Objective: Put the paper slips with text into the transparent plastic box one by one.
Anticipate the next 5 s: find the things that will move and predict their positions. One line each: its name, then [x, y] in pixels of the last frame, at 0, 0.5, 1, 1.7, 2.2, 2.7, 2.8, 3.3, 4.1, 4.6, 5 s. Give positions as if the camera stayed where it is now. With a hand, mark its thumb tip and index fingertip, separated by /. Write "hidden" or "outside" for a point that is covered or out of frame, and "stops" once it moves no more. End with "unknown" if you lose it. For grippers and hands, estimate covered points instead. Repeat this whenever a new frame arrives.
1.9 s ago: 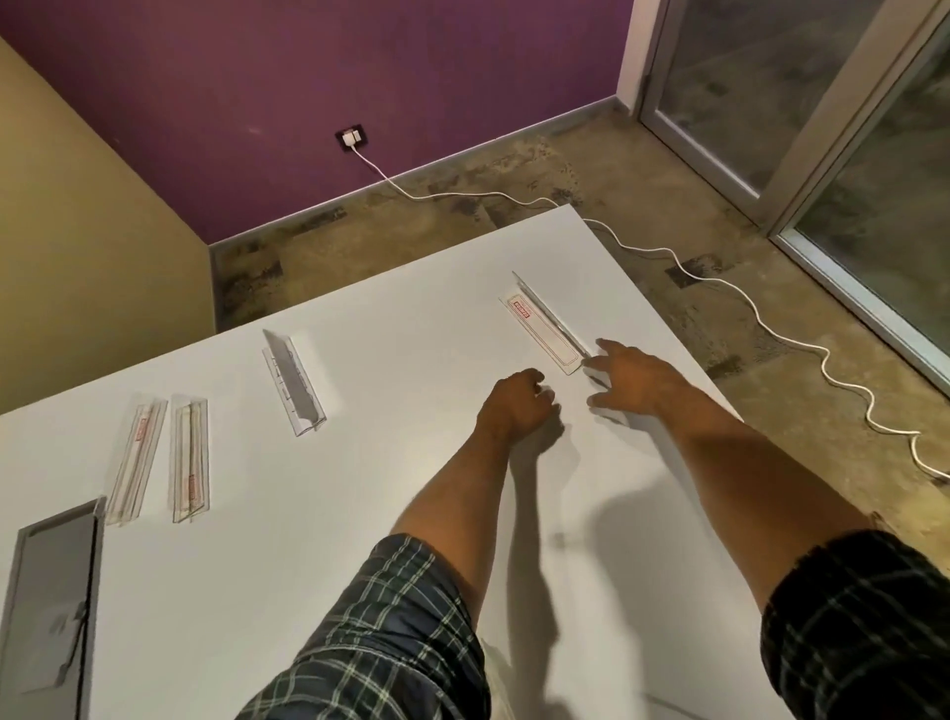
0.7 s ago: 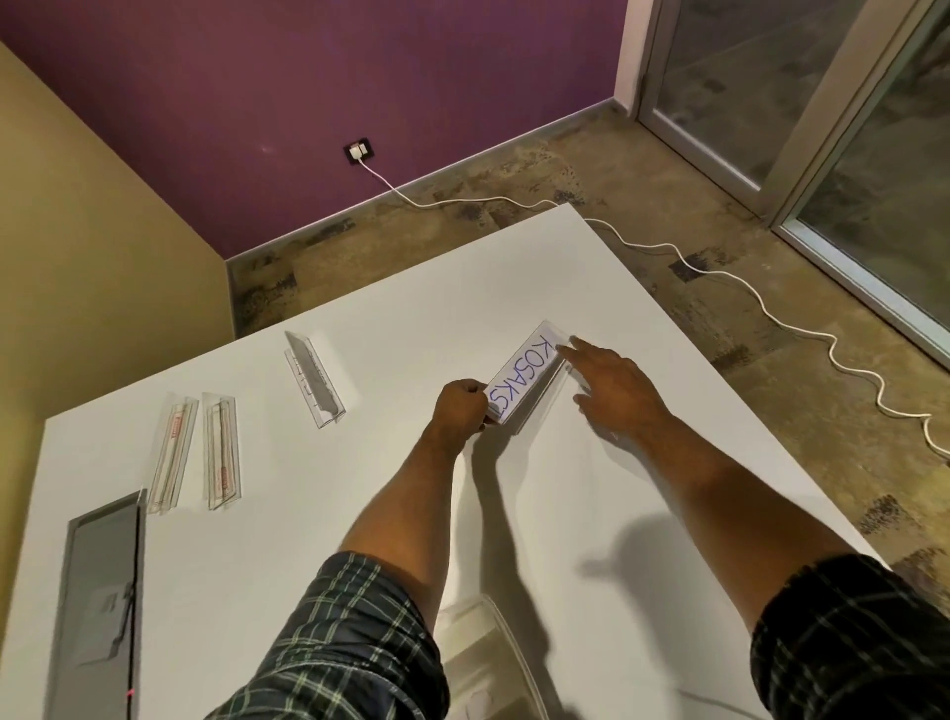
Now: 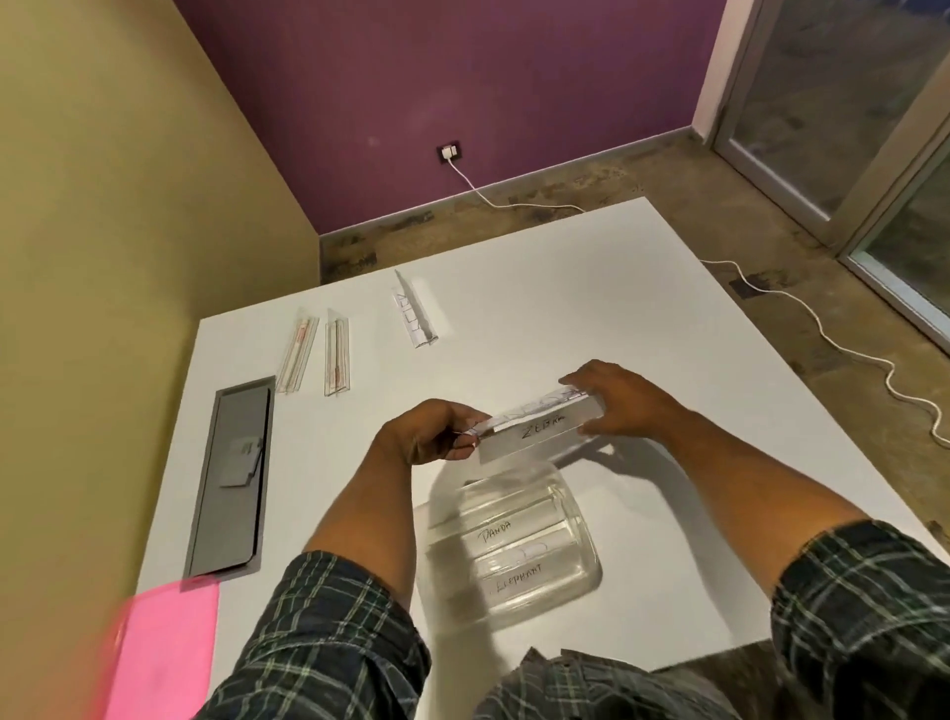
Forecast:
clear holder with ZEBRA paper slip: [537, 422] [495, 457] [492, 478] [501, 529] [497, 537] [499, 529] stops
left hand: [458, 436]/[486, 431] [415, 476]/[431, 465] [417, 507]/[415, 503] [405, 564]/[417, 559] [426, 563]/[427, 562] [435, 547]/[423, 546] [437, 553]/[430, 547] [420, 545]/[427, 542] [429, 490]/[417, 510] [397, 425]/[392, 442] [409, 364]/[407, 371]
right hand: [583, 436]/[564, 388] [542, 472]/[533, 437] [542, 493]/[534, 462] [550, 544]/[542, 497] [547, 547]/[537, 498] [551, 537]/[546, 491] [551, 536]/[547, 493] [552, 521]/[554, 504] [504, 480]/[507, 477] [470, 400]/[464, 370] [451, 355]/[449, 326]

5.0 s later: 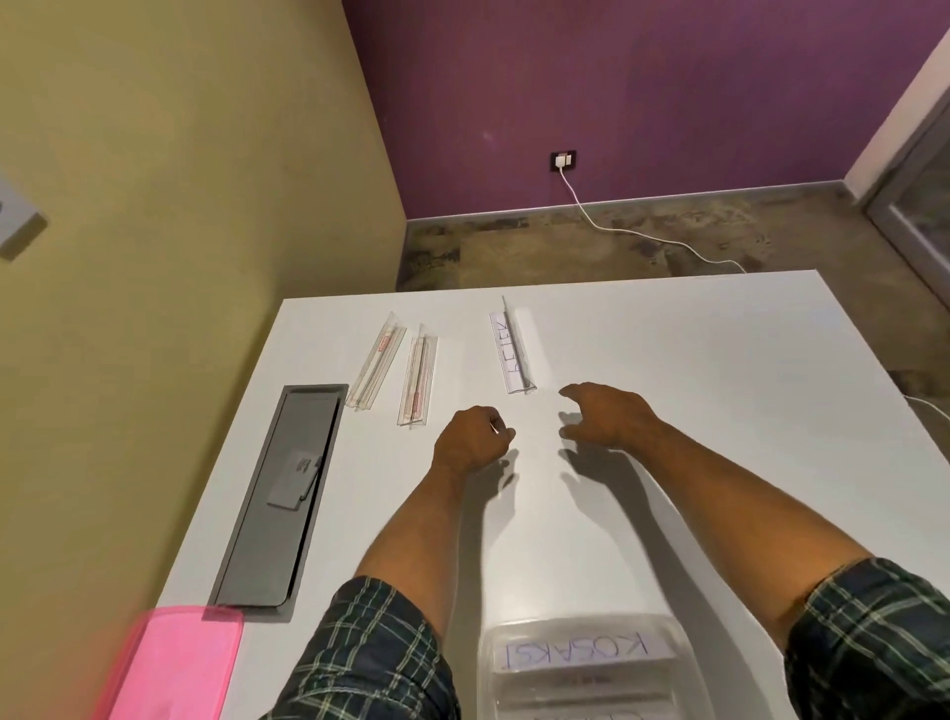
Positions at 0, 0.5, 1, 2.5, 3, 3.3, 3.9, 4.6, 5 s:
clear holder with ALPHA paper slip: [511, 347] [509, 338] [518, 343] [582, 516] [578, 566] [601, 642] [596, 699] outside outside
left hand: [511, 429]/[505, 434] [520, 364]/[522, 385] [497, 385]/[510, 385] [552, 640]/[565, 632] [547, 564]/[540, 585] [545, 609]/[523, 623] outside/[515, 710] outside [548, 685]/[523, 709]
right hand: [562, 428]/[562, 388] [530, 410]/[536, 364] [527, 423]/[516, 370] [591, 651]/[588, 531] outside/[602, 624] outside/[632, 669] outside/[642, 703] outside outside

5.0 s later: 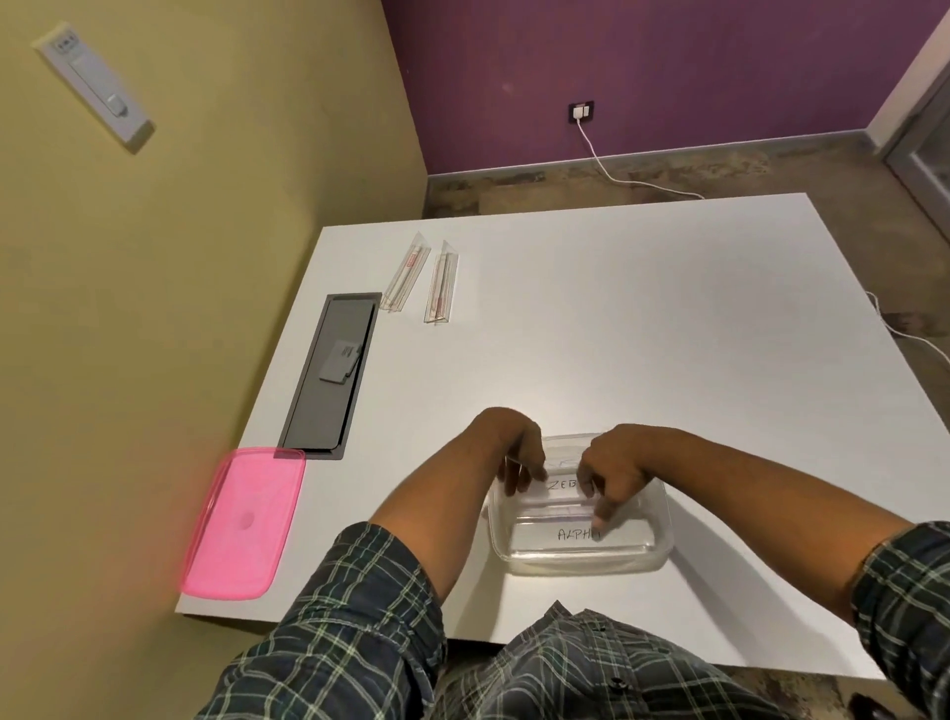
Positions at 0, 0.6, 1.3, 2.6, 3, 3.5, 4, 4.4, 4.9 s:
clear holder with DOG paper slip: [442, 284] [442, 284] [442, 274] [562, 392] [580, 460] [571, 473] [571, 479] [572, 489] [572, 489]
left hand: [542, 469]/[522, 486] [443, 322]/[435, 337] [432, 305]/[438, 312] [497, 404]/[508, 405] [515, 447]/[514, 460] [531, 490]/[516, 470] [502, 462]/[509, 464] [547, 451]/[519, 449] [430, 347]/[421, 360]
right hand: [595, 522]/[598, 497] [496, 338]/[500, 324] [448, 310]/[445, 298] [608, 405]/[598, 362] [628, 483]/[628, 444] [616, 484]/[614, 457] [624, 473]/[618, 464] [578, 455]/[604, 435] [493, 337]/[493, 325]

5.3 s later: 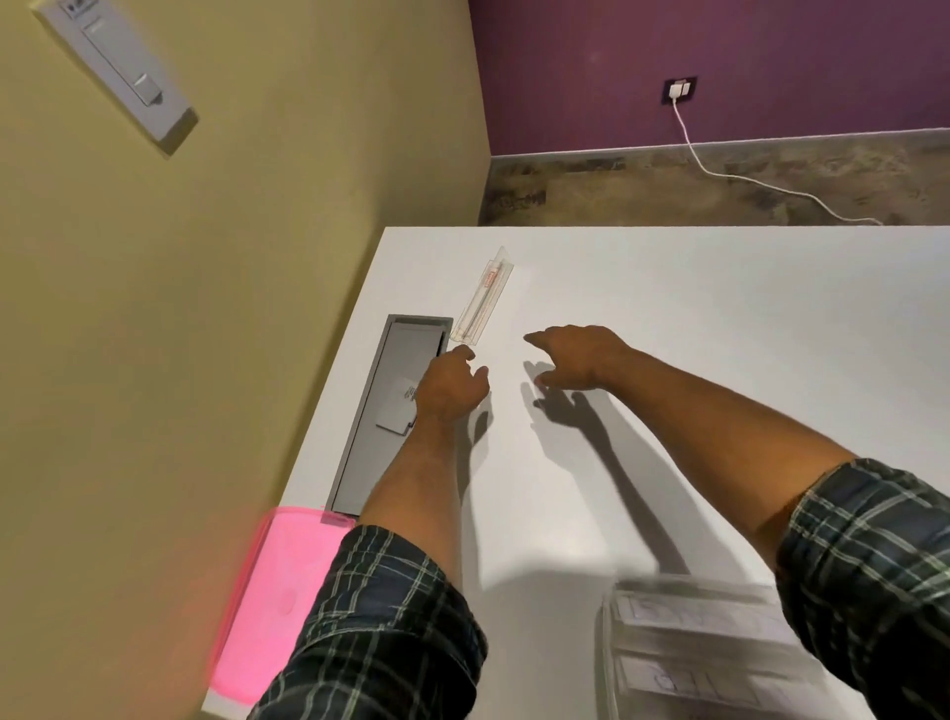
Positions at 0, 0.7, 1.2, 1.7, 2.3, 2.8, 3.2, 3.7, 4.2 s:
clear holder with BATMAN paper slip: [482, 301] [488, 294] [494, 307] [626, 421] [745, 620] outside [725, 717] [735, 667] outside
left hand: [482, 367]/[470, 354] [467, 331]/[472, 331] [467, 349]/[475, 346] [564, 439]/[581, 444] [668, 591]/[667, 593] [677, 710]/[657, 681] [662, 688]/[648, 671] [637, 629]/[634, 604] [653, 612]/[641, 592]
right hand: [537, 376]/[529, 334] [480, 355]/[481, 309] [515, 393]/[487, 330] [669, 446]/[647, 379] [816, 676]/[775, 580] outside/[760, 670] outside/[766, 665] [811, 713]/[796, 635] outside/[780, 691]

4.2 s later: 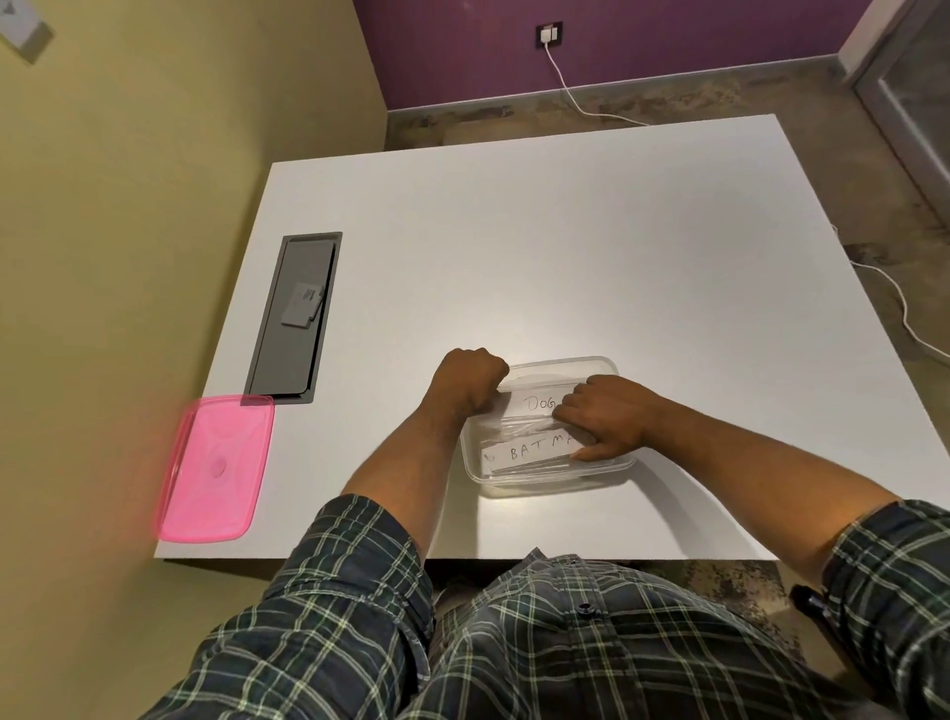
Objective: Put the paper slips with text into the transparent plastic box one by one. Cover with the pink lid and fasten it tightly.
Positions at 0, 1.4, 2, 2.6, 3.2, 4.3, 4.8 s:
pink plastic lid: [217, 468] [217, 468] [217, 468] [220, 467] [209, 405] [487, 292] [532, 401]
left hand: [491, 389]/[485, 381] [429, 369]/[412, 382] [255, 462]/[214, 434] [249, 492]/[244, 487] [177, 449]/[174, 436] [426, 337]/[445, 316] [478, 360]/[481, 360]
right hand: [573, 456]/[574, 419] [497, 357]/[503, 357] [338, 372]/[316, 368] [277, 420]/[246, 413] [256, 378]/[254, 369] [543, 320]/[550, 316] [600, 403]/[628, 409]

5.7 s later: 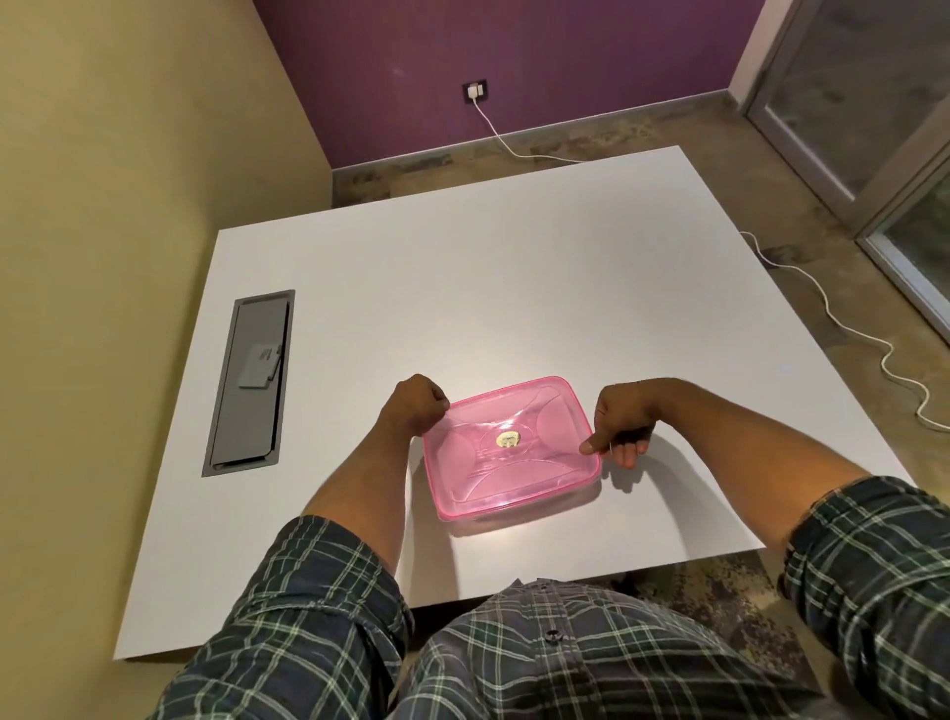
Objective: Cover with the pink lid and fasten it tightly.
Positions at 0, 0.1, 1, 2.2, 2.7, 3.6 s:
left hand: [439, 408]/[439, 420] [437, 410]/[433, 418] [440, 435]/[427, 427] [453, 529]/[433, 401] [459, 514]/[436, 403] [452, 517]/[432, 407]
right hand: [585, 459]/[613, 459] [587, 471]/[615, 466] [591, 487]/[617, 476] [574, 467]/[608, 462] [548, 387]/[589, 423] [549, 393]/[588, 410]

